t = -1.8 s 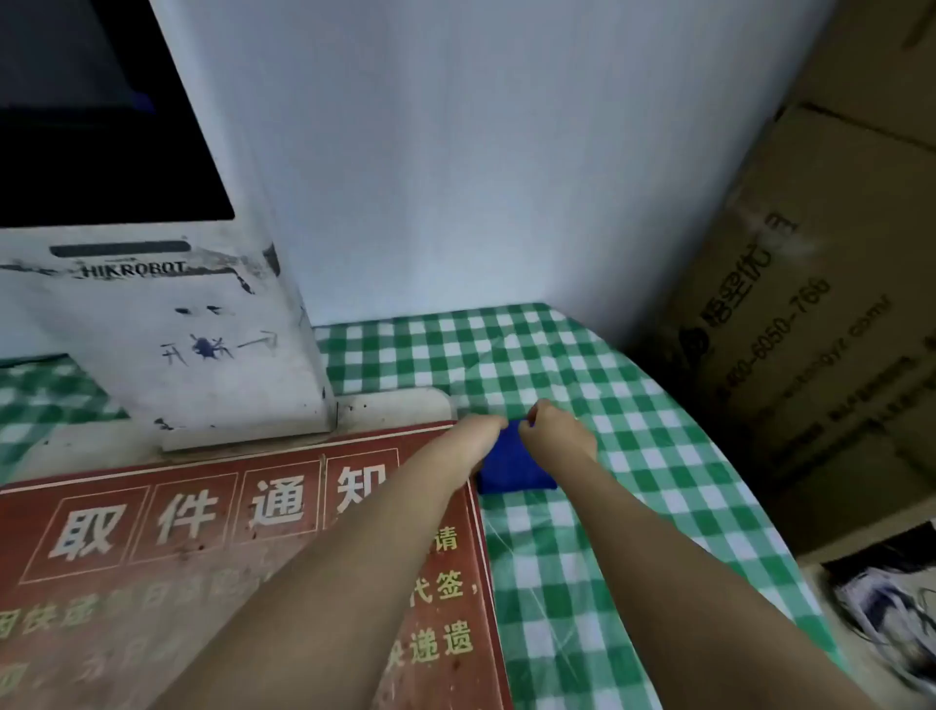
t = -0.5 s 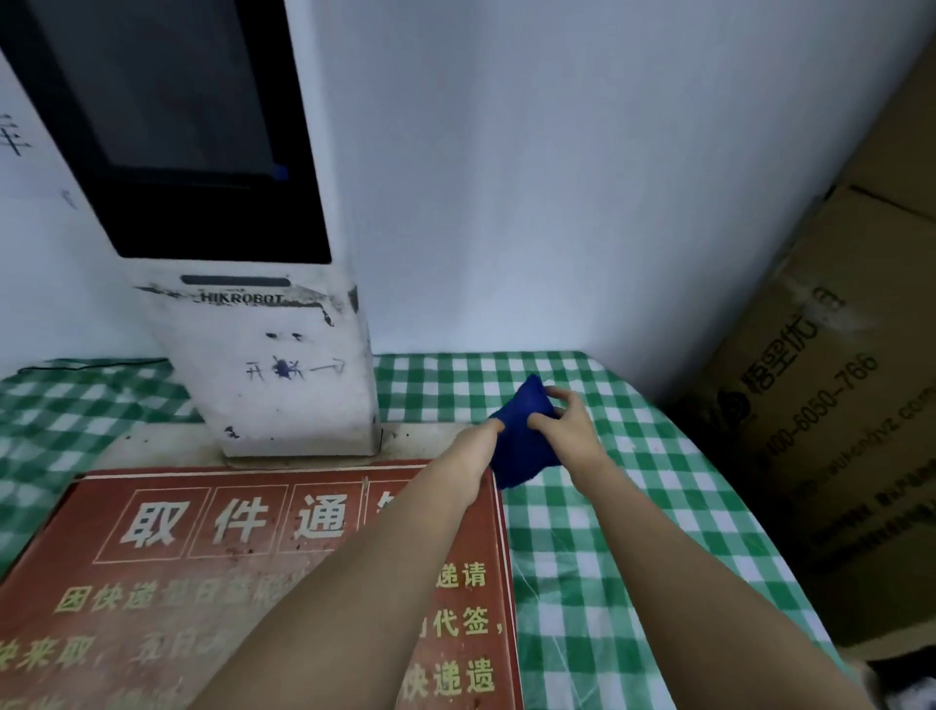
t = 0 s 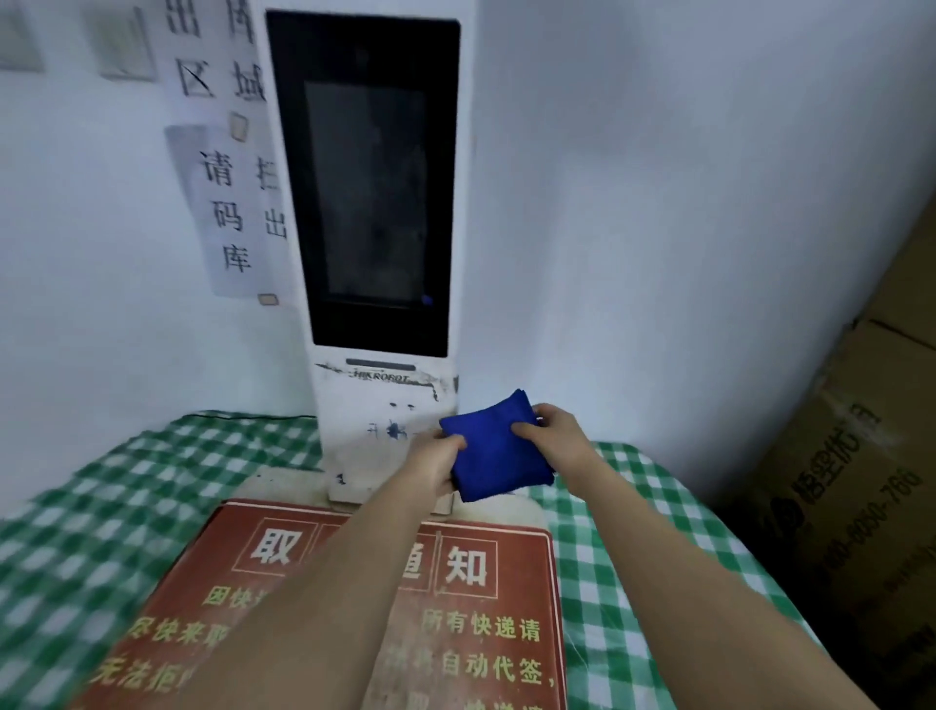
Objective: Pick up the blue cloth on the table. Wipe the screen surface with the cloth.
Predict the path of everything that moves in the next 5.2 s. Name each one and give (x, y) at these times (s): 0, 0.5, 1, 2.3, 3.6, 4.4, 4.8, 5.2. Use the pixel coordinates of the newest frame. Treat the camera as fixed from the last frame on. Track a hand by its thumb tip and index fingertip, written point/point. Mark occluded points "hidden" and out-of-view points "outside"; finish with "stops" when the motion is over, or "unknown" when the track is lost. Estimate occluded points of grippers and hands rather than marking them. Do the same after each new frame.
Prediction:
blue cloth: (494, 447) (382, 388) (316, 360) (286, 3) (263, 0) (256, 37) (276, 35) (302, 23)
left hand: (461, 446)/(467, 435) (364, 384)/(383, 379) (281, 350)/(315, 339) (256, 110)/(253, 81) (256, 124)/(249, 77) stops
right hand: (515, 425)/(516, 420) (393, 362)/(390, 366) (313, 333)/(336, 335) (285, 27)/outside (305, 86)/(284, 44) (311, 101)/(279, 61) (330, 102)/(294, 51) (348, 92)/(322, 43)

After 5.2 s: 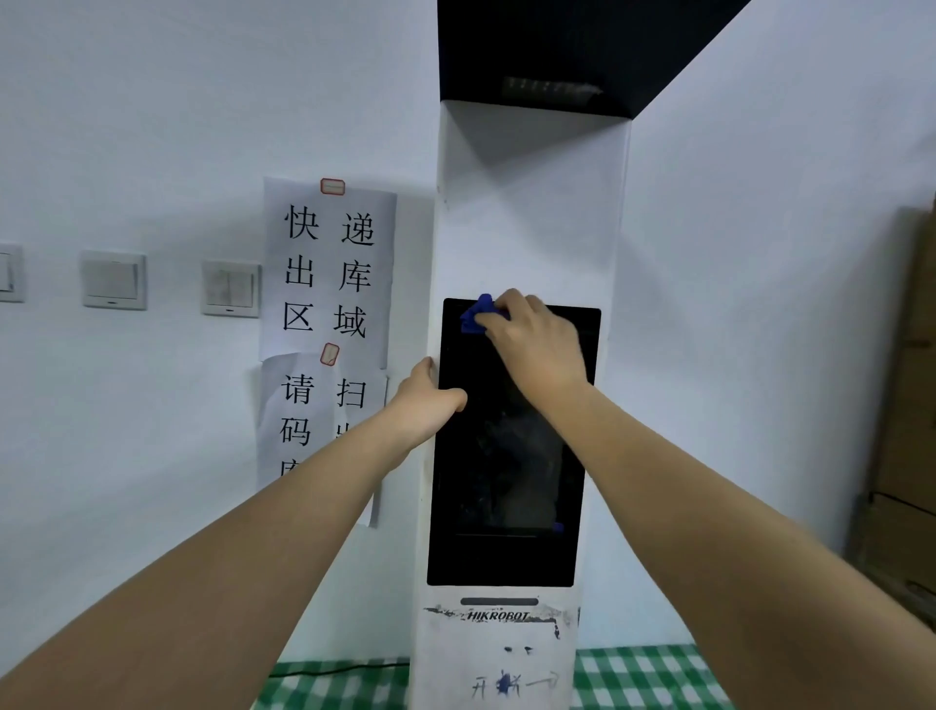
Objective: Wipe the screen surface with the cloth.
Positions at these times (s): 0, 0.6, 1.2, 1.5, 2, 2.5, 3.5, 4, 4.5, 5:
blue cloth: (480, 313) (502, 313) (529, 300) (511, 312) (484, 299) (458, 304) (469, 300) (440, 341) (482, 326) (528, 303)
left hand: (458, 399)/(431, 353) (463, 396)/(432, 347) (473, 393)/(458, 354) (472, 395)/(458, 357) (466, 397)/(455, 361) (466, 400)/(436, 355) (455, 409)/(423, 367) (456, 405)/(426, 362) (468, 403)/(444, 363) (480, 400)/(452, 356)
right hand: (511, 359)/(498, 327) (517, 360)/(514, 339) (545, 313)/(541, 300) (533, 338)/(526, 320) (501, 318)/(502, 308) (474, 351)/(473, 335) (483, 333)/(483, 322) (482, 385)/(468, 365) (515, 355)/(505, 338) (541, 322)/(540, 313)

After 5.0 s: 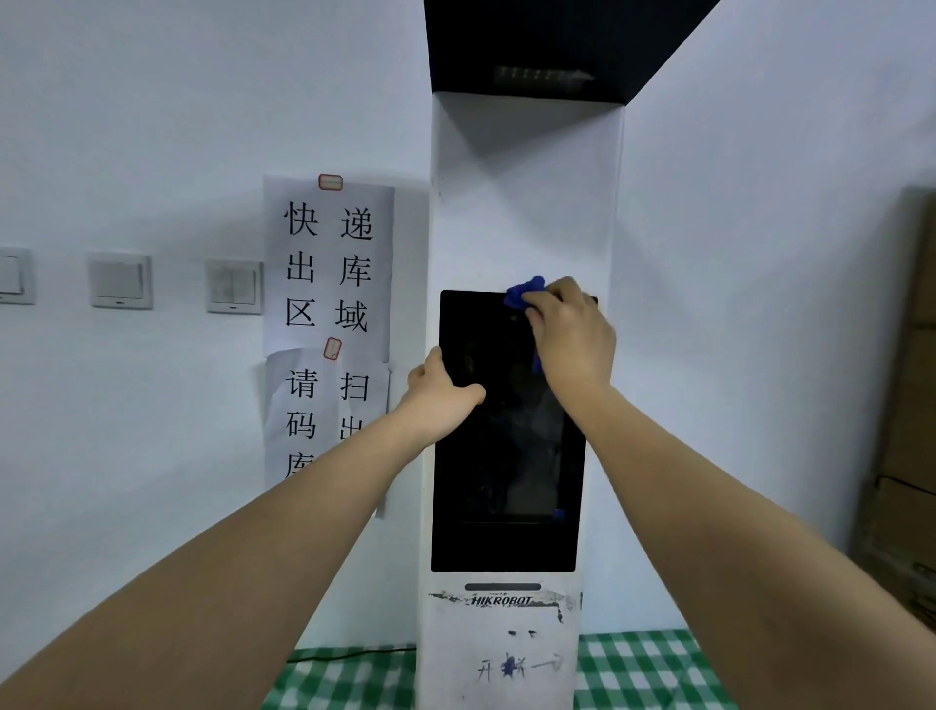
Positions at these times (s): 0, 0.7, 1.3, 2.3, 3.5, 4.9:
blue cloth: (524, 293) (550, 294) (529, 326) (581, 296) (590, 334) (575, 363)
left hand: (477, 389)/(449, 347) (488, 388)/(443, 342) (493, 397)/(446, 347) (499, 400)/(450, 348) (493, 404)/(443, 348) (493, 406)/(442, 352)
right hand: (536, 312)/(536, 303) (564, 311)/(558, 300) (556, 376)/(546, 353) (600, 306)/(593, 298) (607, 346)/(599, 337) (588, 372)/(584, 359)

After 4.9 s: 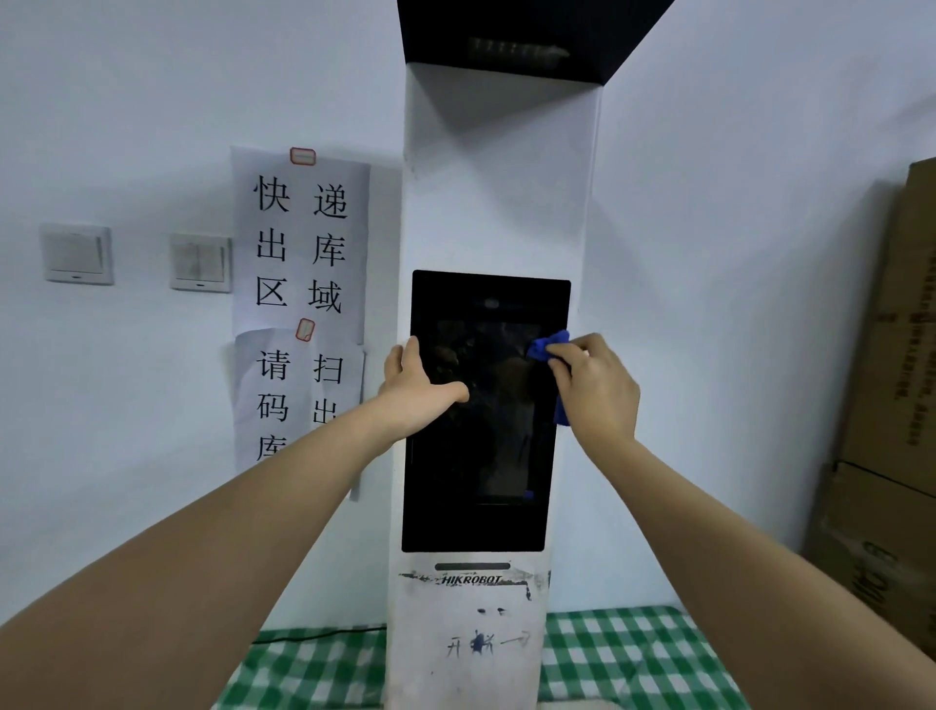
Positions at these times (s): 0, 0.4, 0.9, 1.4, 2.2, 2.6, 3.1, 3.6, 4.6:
blue cloth: (547, 347) (541, 352) (537, 334) (548, 312) (515, 313) (507, 312) (460, 344) (450, 339) (429, 324)
left hand: (463, 388)/(413, 334) (460, 390)/(412, 334) (456, 393)/(404, 348) (451, 397)/(402, 363) (445, 396)/(400, 364) (444, 397)/(397, 363) (438, 397)/(392, 360) (441, 397)/(400, 360) (433, 406)/(407, 373)
right hand: (559, 356)/(555, 343) (556, 368)/(550, 358) (555, 356)/(549, 337) (564, 323)/(562, 309) (527, 335)/(527, 320) (517, 331)/(518, 318) (493, 383)/(479, 356) (493, 360)/(480, 348) (452, 372)/(445, 347)

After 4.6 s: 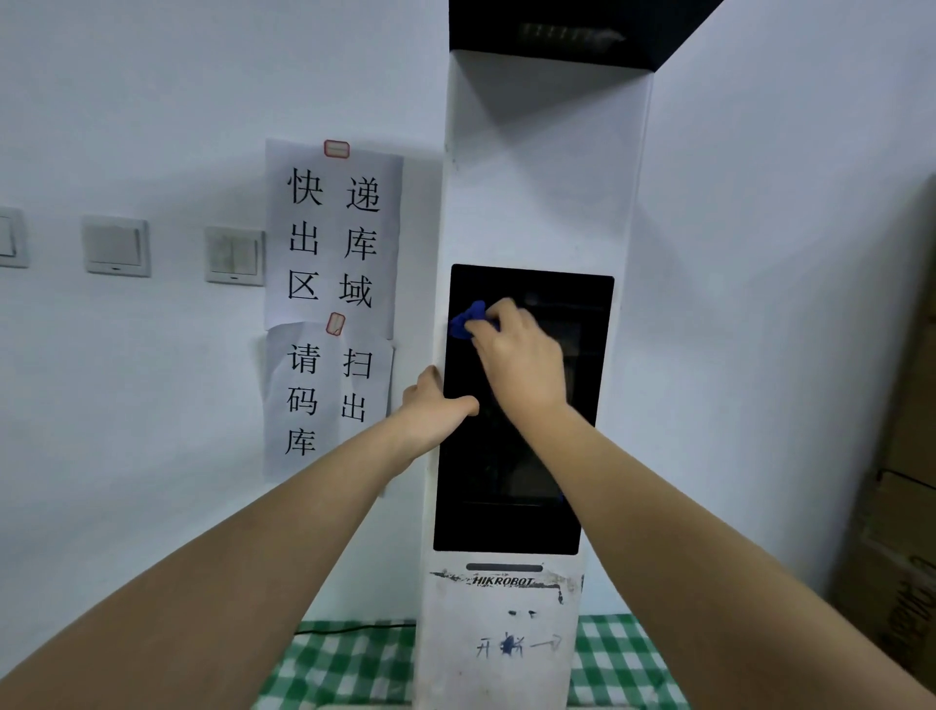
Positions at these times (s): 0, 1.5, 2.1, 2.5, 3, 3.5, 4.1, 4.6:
blue cloth: (467, 319) (462, 347) (454, 393) (469, 387) (507, 350) (521, 358) (527, 389) (559, 366)
left hand: (472, 404)/(443, 369) (443, 423)/(421, 393) (447, 431)/(439, 406) (456, 432)/(437, 397) (461, 436)/(432, 387) (462, 436)/(427, 386) (468, 439)/(426, 387) (474, 437)/(428, 386)
right hand: (490, 369)/(483, 343) (496, 402)/(479, 364) (499, 423)/(478, 400) (515, 415)/(494, 395) (536, 384)/(522, 360) (543, 398)/(534, 370) (567, 427)/(545, 390) (578, 396)/(572, 370)

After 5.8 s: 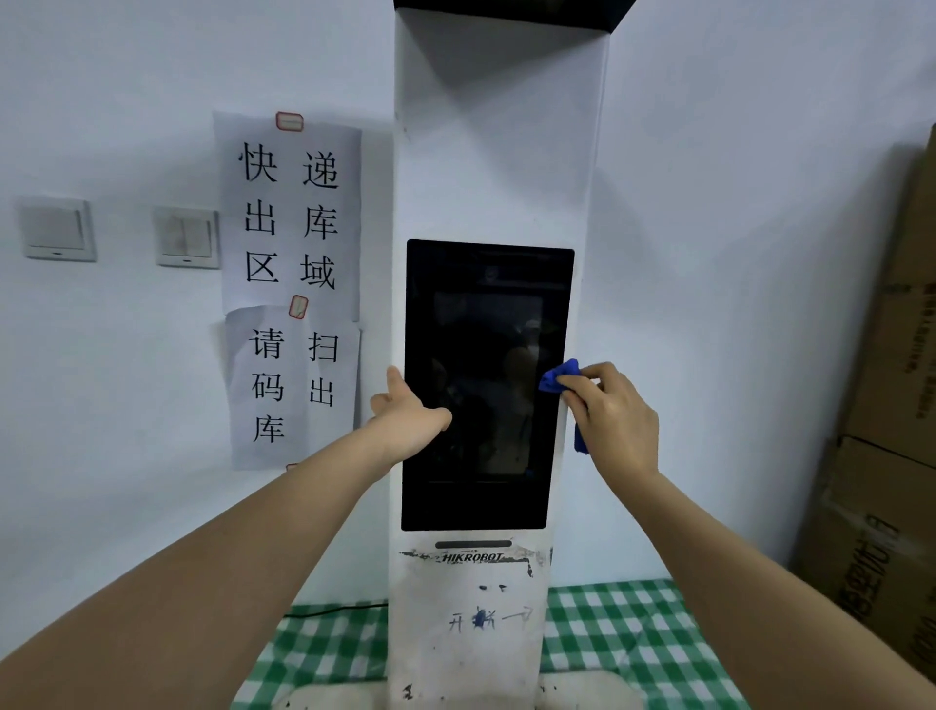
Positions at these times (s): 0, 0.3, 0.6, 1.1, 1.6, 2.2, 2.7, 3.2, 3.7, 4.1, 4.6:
blue cloth: (559, 379) (564, 366) (560, 373) (556, 371) (532, 390) (500, 400) (499, 364) (491, 352) (462, 366) (450, 365) (419, 391)
left hand: (438, 417)/(389, 364) (440, 417)/(389, 365) (439, 419)/(389, 367) (435, 429)/(392, 366) (432, 442)/(393, 367) (424, 446)/(394, 376) (422, 450)/(395, 386) (414, 451)/(394, 386) (419, 450)/(396, 389) (411, 454)/(386, 392) (402, 462)/(378, 401)
right hand: (574, 392)/(567, 379) (573, 383)/(571, 366) (572, 389)/(570, 374) (564, 387)/(563, 370) (538, 410)/(538, 391) (520, 435)/(507, 399) (509, 383)/(508, 365) (503, 367)/(503, 349) (469, 382)/(473, 365) (461, 397)/(460, 372) (439, 418)/(432, 392)

